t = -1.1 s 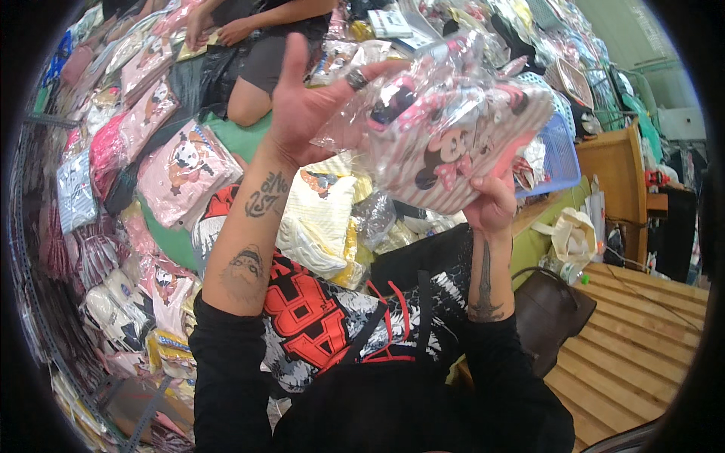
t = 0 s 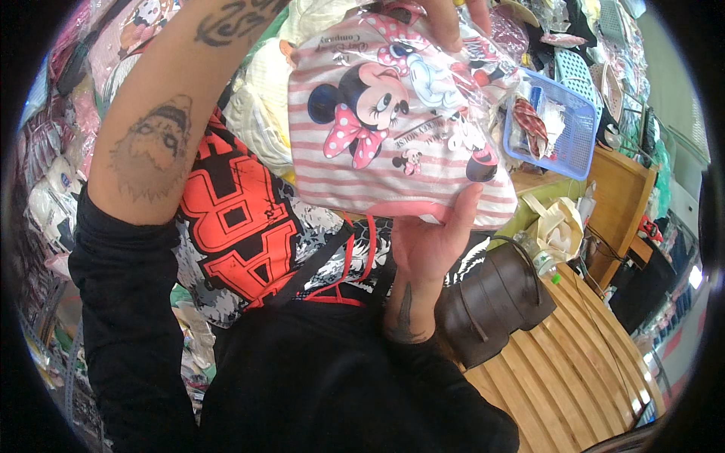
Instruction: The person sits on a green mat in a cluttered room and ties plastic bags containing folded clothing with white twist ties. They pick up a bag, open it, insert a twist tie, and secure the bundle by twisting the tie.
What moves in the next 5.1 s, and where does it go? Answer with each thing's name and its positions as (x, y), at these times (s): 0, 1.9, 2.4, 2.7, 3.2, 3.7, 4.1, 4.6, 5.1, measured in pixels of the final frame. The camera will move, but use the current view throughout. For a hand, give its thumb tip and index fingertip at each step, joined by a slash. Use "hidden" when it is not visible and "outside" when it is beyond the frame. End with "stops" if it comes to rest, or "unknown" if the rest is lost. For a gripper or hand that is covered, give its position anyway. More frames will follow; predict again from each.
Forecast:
bagged pink striped Minnie Mouse clothing: (402, 119) (391, 111) (387, 82) (469, 57) (443, 94) (440, 81) (443, 73) (424, 75) (430, 91)
left hand: (474, 47)/(480, 32) (421, 71)/(402, 48) (417, 27)/(393, 17) (467, 25)/(464, 10) (457, 82)/(417, 55) (441, 59)/(407, 38) (457, 42)/(432, 26) (433, 41)/(410, 24) (430, 99)/(462, 47)
right hand: (481, 190)/(453, 144) (423, 138)/(422, 128) (420, 113)/(417, 98) (436, 126)/(397, 96) (449, 122)/(443, 108) (449, 120)/(460, 104) (449, 117)/(431, 100) (425, 121)/(420, 103) (411, 122)/(410, 107)

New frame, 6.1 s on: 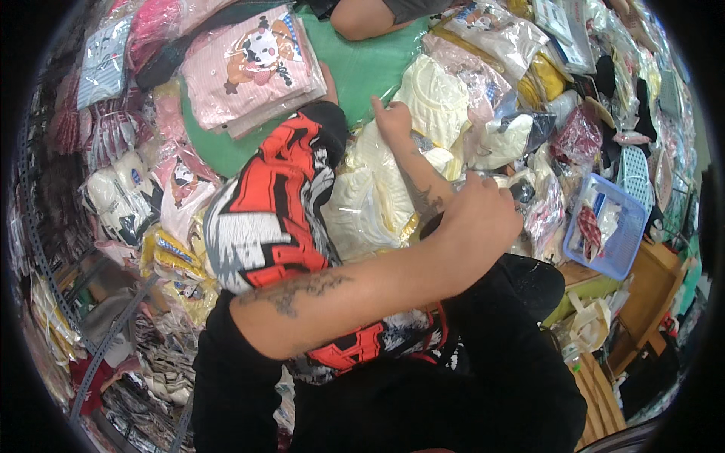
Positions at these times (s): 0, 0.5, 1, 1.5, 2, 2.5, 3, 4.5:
white translucent plastic tie string: (385, 97) (366, 91) (572, 275) (488, 378) (507, 364) (486, 394) (485, 388) (351, 347)
left hand: (482, 228)/(485, 223) (464, 202)/(460, 196) (531, 284)/(519, 267) (406, 400)/(417, 386) outside/(367, 451) (388, 438)/(454, 436) (456, 415)/(456, 389) (346, 366)/(341, 353)
right hand: (379, 102)/(386, 106) (353, 100)/(362, 104) (657, 294)/(630, 299) (649, 367)/(646, 369) (637, 322)/(639, 300) (543, 352)/(558, 320) (488, 396)/(468, 390) (388, 355)/(401, 352)

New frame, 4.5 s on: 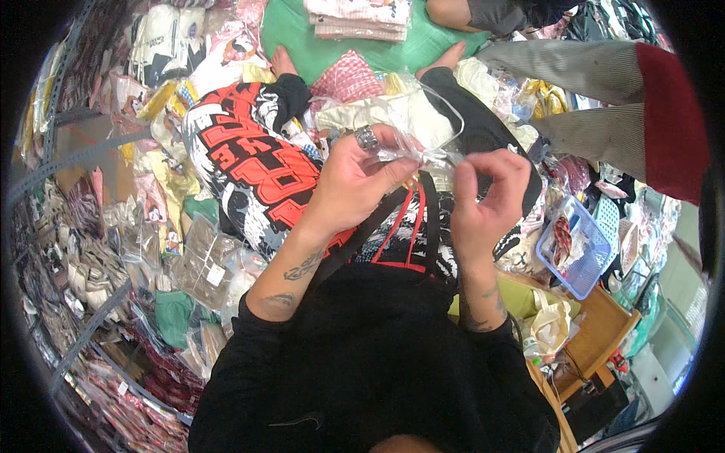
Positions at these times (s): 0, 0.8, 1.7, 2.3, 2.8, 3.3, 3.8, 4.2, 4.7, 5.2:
white translucent plastic tie string: (431, 142) (405, 169) (413, 149) (406, 119) (429, 129) (448, 125) (444, 137) (426, 171) (358, 168) (325, 126)
left hand: (415, 163)/(415, 149) (421, 189)/(415, 182) (410, 130)/(416, 128) (334, 59)/(319, 58) (311, 57)/(301, 51) (302, 67)/(296, 56) (340, 90)/(343, 80) (435, 173)/(452, 144) (150, 153)/(240, 75) (178, 110)/(124, 108)
right hand: (455, 165)/(471, 159) (429, 182)/(428, 188) (411, 183)/(423, 174) (510, 208)/(494, 211) (536, 230)/(528, 204) (614, 236)/(612, 185) (590, 221)/(582, 212) (399, 169)/(403, 133) (457, 168)/(452, 163) (495, 157)/(480, 162)

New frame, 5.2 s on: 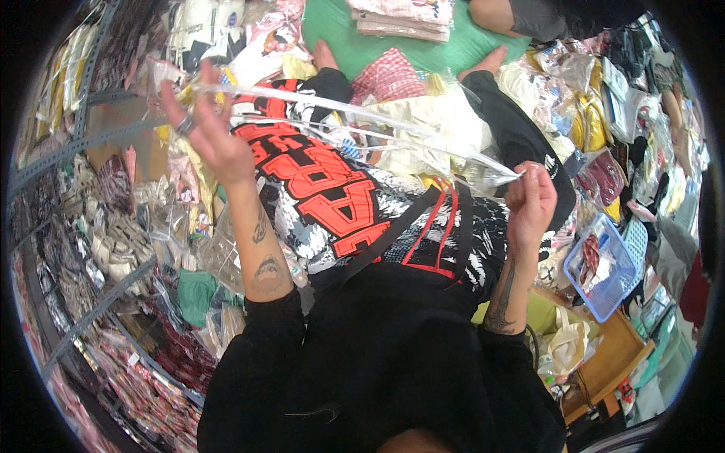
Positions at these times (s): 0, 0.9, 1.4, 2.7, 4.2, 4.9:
white translucent plastic tie string: (368, 122) (455, 144) (482, 166) (463, 152) (486, 158) (461, 166)
left hand: (219, 95)/(163, 89) (354, 126)/(292, 68) (459, 168)/(463, 156) (470, 157)/(446, 107) (488, 187)/(474, 154) (475, 182)/(479, 172)
right hand: (532, 168)/(518, 171) (529, 178)/(508, 165) (498, 180)/(509, 165) (482, 164)/(485, 159) (525, 158)/(495, 140) (474, 190)/(501, 140)

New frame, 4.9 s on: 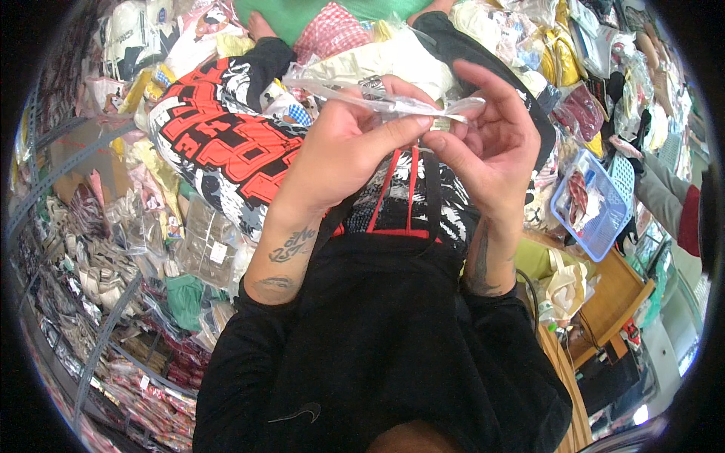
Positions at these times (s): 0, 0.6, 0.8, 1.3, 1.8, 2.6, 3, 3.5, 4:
white translucent plastic tie string: (408, 108) (394, 105) (403, 112) (435, 119) (431, 95) (418, 125) (417, 136) (425, 127) (452, 122)
left hand: (428, 123)/(433, 111) (424, 120)/(429, 110) (426, 127)/(433, 119) (369, 111)/(373, 108) (376, 96)/(379, 74) (407, 124)/(410, 102) (415, 121)/(405, 142) (418, 130)/(428, 126) (427, 160)/(434, 92)
right hand: (429, 134)/(455, 69) (432, 122)/(445, 99) (443, 125)/(452, 117) (521, 106)/(509, 101) (449, 118)/(445, 106) (439, 123)/(431, 117) (437, 124)/(436, 124) (436, 130)/(443, 121) (461, 133)/(455, 126)

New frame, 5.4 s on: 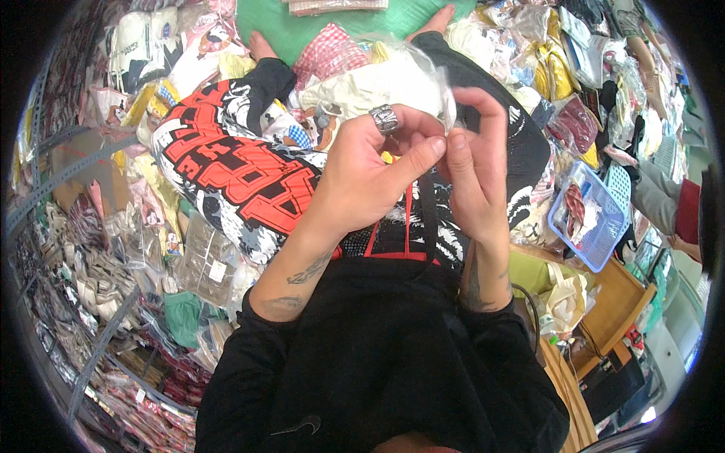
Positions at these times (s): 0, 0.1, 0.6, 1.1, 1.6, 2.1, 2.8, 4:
white translucent plastic tie string: (446, 116) (444, 118) (442, 141) (431, 131) (446, 127) (448, 157) (436, 171) (460, 145)
left hand: (441, 149)/(441, 141) (440, 146)/(440, 144) (435, 137)/(438, 124) (414, 146)/(408, 114) (427, 144)/(409, 86) (436, 178)/(434, 151) (420, 184)/(424, 152) (410, 154)/(416, 142)
right hand: (454, 132)/(459, 100) (448, 132)/(455, 97) (442, 140)/(445, 115) (427, 147)/(431, 117) (447, 136)/(451, 131) (459, 154)/(463, 142) (450, 157)/(441, 151) (509, 127)/(496, 132)

